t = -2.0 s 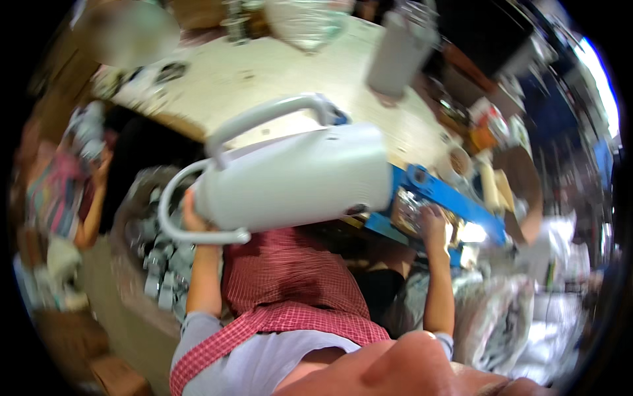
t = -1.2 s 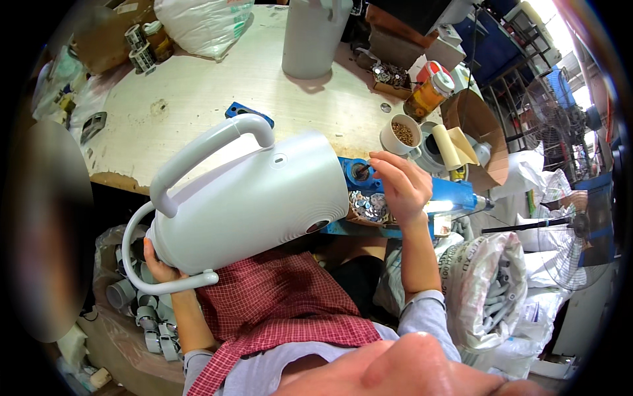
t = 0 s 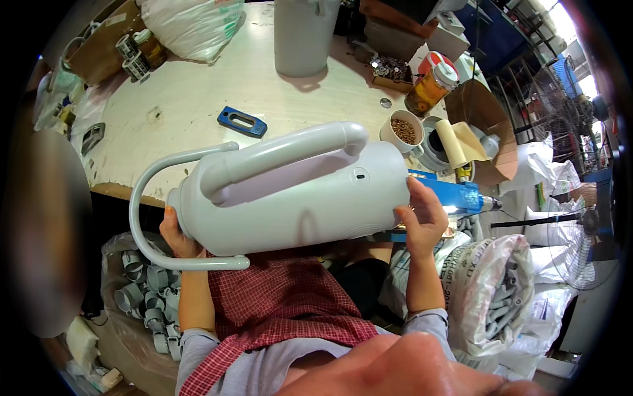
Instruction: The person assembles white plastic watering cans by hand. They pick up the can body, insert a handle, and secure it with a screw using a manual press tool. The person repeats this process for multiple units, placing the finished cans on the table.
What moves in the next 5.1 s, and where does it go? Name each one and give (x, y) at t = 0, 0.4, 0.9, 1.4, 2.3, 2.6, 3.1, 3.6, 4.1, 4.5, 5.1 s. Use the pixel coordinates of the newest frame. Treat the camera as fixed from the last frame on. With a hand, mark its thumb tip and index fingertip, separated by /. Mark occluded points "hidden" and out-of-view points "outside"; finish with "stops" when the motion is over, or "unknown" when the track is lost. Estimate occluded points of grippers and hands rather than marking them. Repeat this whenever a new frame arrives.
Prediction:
white plastic jug body: (295, 201) (301, 197) (298, 188) (289, 195) (216, 137) (239, 148) (250, 207) (237, 238) (218, 252) (212, 289) (194, 299)
round threaded plastic base: hidden hidden hidden hidden hidden hidden (523, 326) (351, 203) (339, 184) (308, 222) (292, 320)
left hand: (164, 206)/(187, 190) (180, 196)/(201, 206) (180, 186)/(198, 204) (170, 191)/(194, 204) (140, 171)/(153, 164) (128, 190)/(144, 179) (144, 241)/(159, 224) (158, 260)/(166, 245) (129, 307)/(141, 293) (123, 359)/(127, 334) (109, 296)/(121, 294)
right hand: (395, 207)/(411, 177) (398, 207)/(410, 176) (368, 164)/(361, 131) (363, 172)/(363, 145) (481, 328)/(485, 325) (473, 354)/(479, 356) (499, 343)/(517, 343) (322, 322)/(343, 289) (311, 306)/(316, 241) (282, 239)/(275, 237) (252, 216)/(252, 207)

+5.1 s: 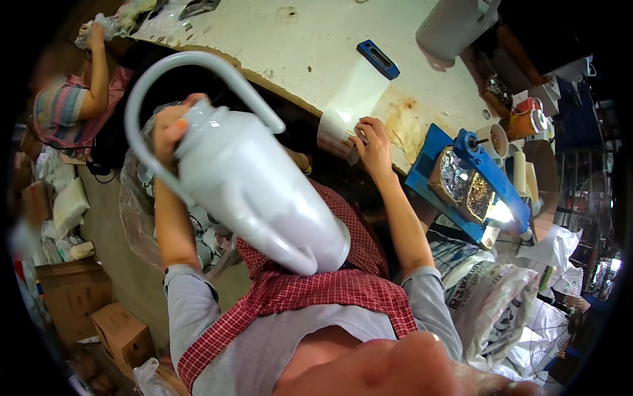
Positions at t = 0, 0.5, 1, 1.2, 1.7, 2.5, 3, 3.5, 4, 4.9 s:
white plastic jug body: (255, 186) (286, 182) (290, 175) (294, 175) (296, 175) (225, 28) (244, 6) stops
round threaded plastic base: (334, 252) (339, 257) (338, 253) (340, 251) (340, 251) (284, 87) (265, 61) stops
strip of barcode labels: (351, 109) (351, 109) (351, 109) (351, 109) (351, 109) (351, 109) (351, 109) (357, 101) (354, 114) (362, 116)
blue slotted metal block: (378, 59) (378, 59) (378, 59) (378, 59) (378, 59) (376, 55) (376, 54) (423, 62) stops
small barcode sticker: hidden (361, 179) (340, 234) (341, 232) (341, 230) (291, 56) (305, 26) hidden hidden hidden
left hand: (184, 125)/(190, 136) (238, 99)/(235, 117) (249, 97)/(243, 115) (248, 96)/(247, 112) (247, 100)/(246, 113) outside outside (338, 125)/(358, 103) (327, 153)/(339, 132) (342, 134)/(346, 141)
right hand: (354, 137)/(360, 129) (362, 201)/(366, 194) (336, 239)/(334, 227) (336, 238)/(335, 225) (333, 239)/(338, 212) (374, 69)/(388, 54) (374, 69)/(382, 54) (391, 67)/(400, 54) (351, 157)/(356, 151) (414, 69)/(431, 67)

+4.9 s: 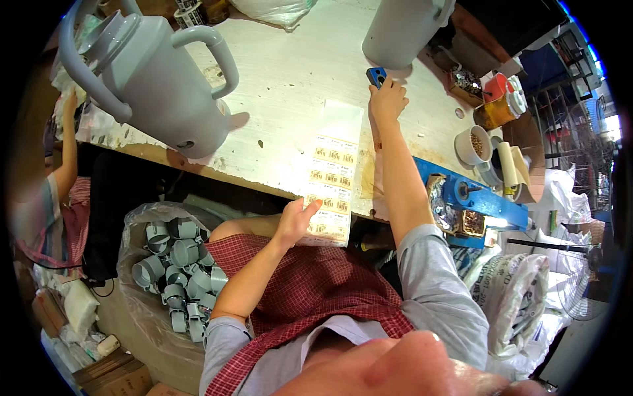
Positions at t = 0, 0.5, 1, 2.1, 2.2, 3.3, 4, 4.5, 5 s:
white plastic jug body: (404, 30) (404, 30) (388, 67) (344, 267) (341, 264) (288, 196) (309, 190) (311, 186) (317, 182)
blue slotted metal block: (378, 78) (344, 111) stops
small silver washer: hidden hidden hidden hidden hidden hidden hidden (484, 184) (470, 183)
left hand: (317, 201)/(323, 202) (317, 217)/(313, 211) (247, 208)/(249, 194) (316, 206)/(313, 183) (302, 205)/(300, 183) (172, 221)/(188, 195) (184, 208)/(198, 183) (186, 208)/(201, 181) (186, 205)/(206, 174)
right hand: (370, 89)/(387, 79) (356, 52)/(380, 27) unknown

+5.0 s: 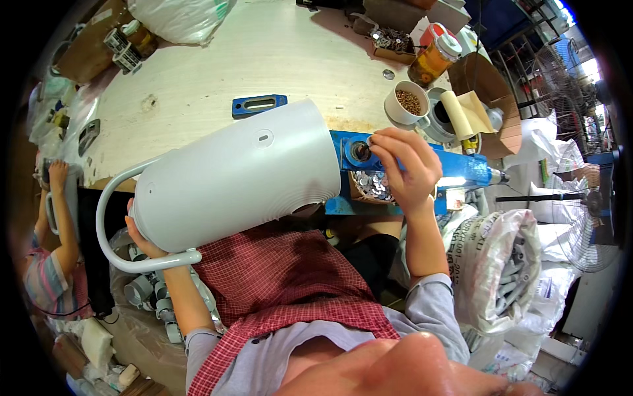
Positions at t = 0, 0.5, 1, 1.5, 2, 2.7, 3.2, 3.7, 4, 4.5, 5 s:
white plastic jug body: (237, 178) (265, 167) (396, 156) (396, 166) (375, 149) (387, 161) (376, 156) (375, 157) (374, 157) (371, 157) (303, 163)
curved grey plastic handle: hidden hidden hidden hidden hidden (531, 211) (401, 134) (400, 138) (400, 138) (403, 132) (265, 89)
left hand: (127, 219)/(138, 192) (131, 195)/(145, 168) (290, 155)/(288, 127) (294, 148)/(289, 128) (261, 133)/(259, 123) (296, 171)/(285, 147) (336, 185)/(328, 143) (342, 189)/(324, 149) (344, 191)/(322, 153) (332, 172)/(325, 149) (166, 189)/(183, 176)
right hand: (373, 148)/(378, 138) (386, 176)/(397, 151) (473, 196)/(469, 188) (469, 201)/(466, 191) (512, 268)/(520, 259) (515, 211)/(533, 196) (393, 154)/(393, 125) (390, 153)/(395, 127) (389, 154)/(395, 128) (383, 150)/(400, 125) (430, 193)/(432, 186)

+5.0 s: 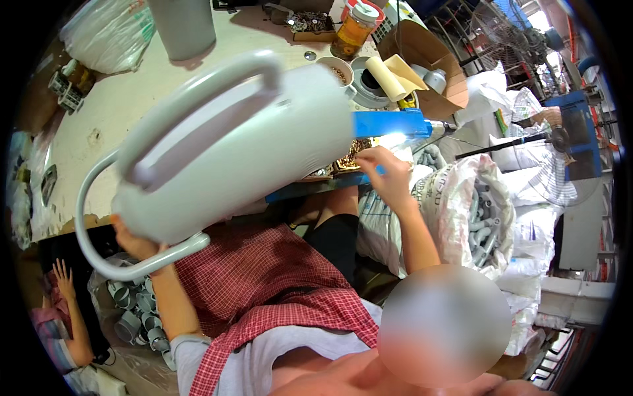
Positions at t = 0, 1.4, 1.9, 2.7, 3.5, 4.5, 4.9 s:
white plastic jug body: (237, 158) (197, 183) (193, 187) (191, 200) (187, 205) (220, 169) (236, 161)
curved grey plastic handle: (188, 97) (128, 150) (126, 155) (121, 165) (123, 169) (190, 127) (220, 124)
small brass screw: hidden (286, 110) (269, 120) (278, 116) stops
left hand: (117, 214)/(130, 199) (114, 263)/(122, 240) (111, 264)/(119, 242) (107, 275)/(114, 250) (106, 277)/(115, 252) (107, 228)/(125, 204) (122, 208)/(139, 187)
right hand: (364, 156)/(365, 148) (286, 117)/(283, 106) (275, 124)/(283, 116) (279, 123)/(274, 112) (323, 160)/(321, 159) (316, 152)/(324, 141) (334, 153)/(342, 150)

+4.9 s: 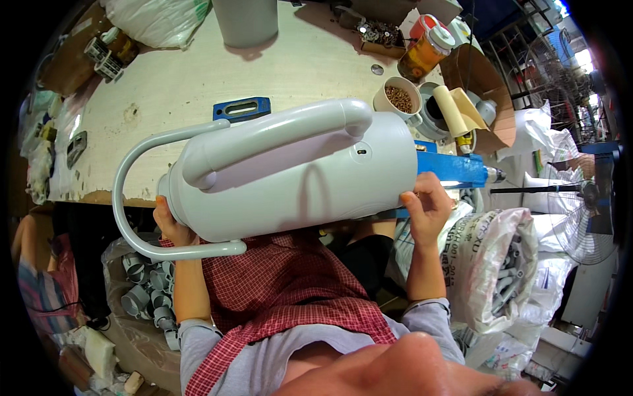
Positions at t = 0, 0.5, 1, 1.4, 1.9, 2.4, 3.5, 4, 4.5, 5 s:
white plastic jug body: (295, 180) (282, 181) (282, 182) (290, 181) (252, 171) (211, 136) (265, 243) (250, 285) (206, 283) (186, 277)
round threaded plastic base: hidden hidden hidden hidden hidden (461, 355) (403, 269) (369, 261) (316, 219) (271, 323)
curved grey plastic handle: (277, 129) (275, 123) (285, 123) (285, 121) (226, 96) (153, 73) (198, 186) (206, 253) (224, 313) (203, 313)
left hand: (157, 200)/(177, 179) (150, 196)/(174, 189) (153, 179)/(179, 180) (157, 177)/(178, 172) (182, 141)/(200, 139) (157, 157)/(173, 148) (166, 260)/(175, 237) (152, 296)/(167, 278) (114, 321)/(127, 310) (107, 232)/(122, 243)
right hand: (398, 193)/(406, 191) (367, 142)/(372, 89) (363, 150)/(357, 113) (356, 155)/(359, 117) (323, 146)/(324, 117) (455, 338)/(458, 340) (383, 312)/(430, 278) (355, 308)/(366, 258) (304, 244)/(294, 228) (258, 132)/(263, 118)

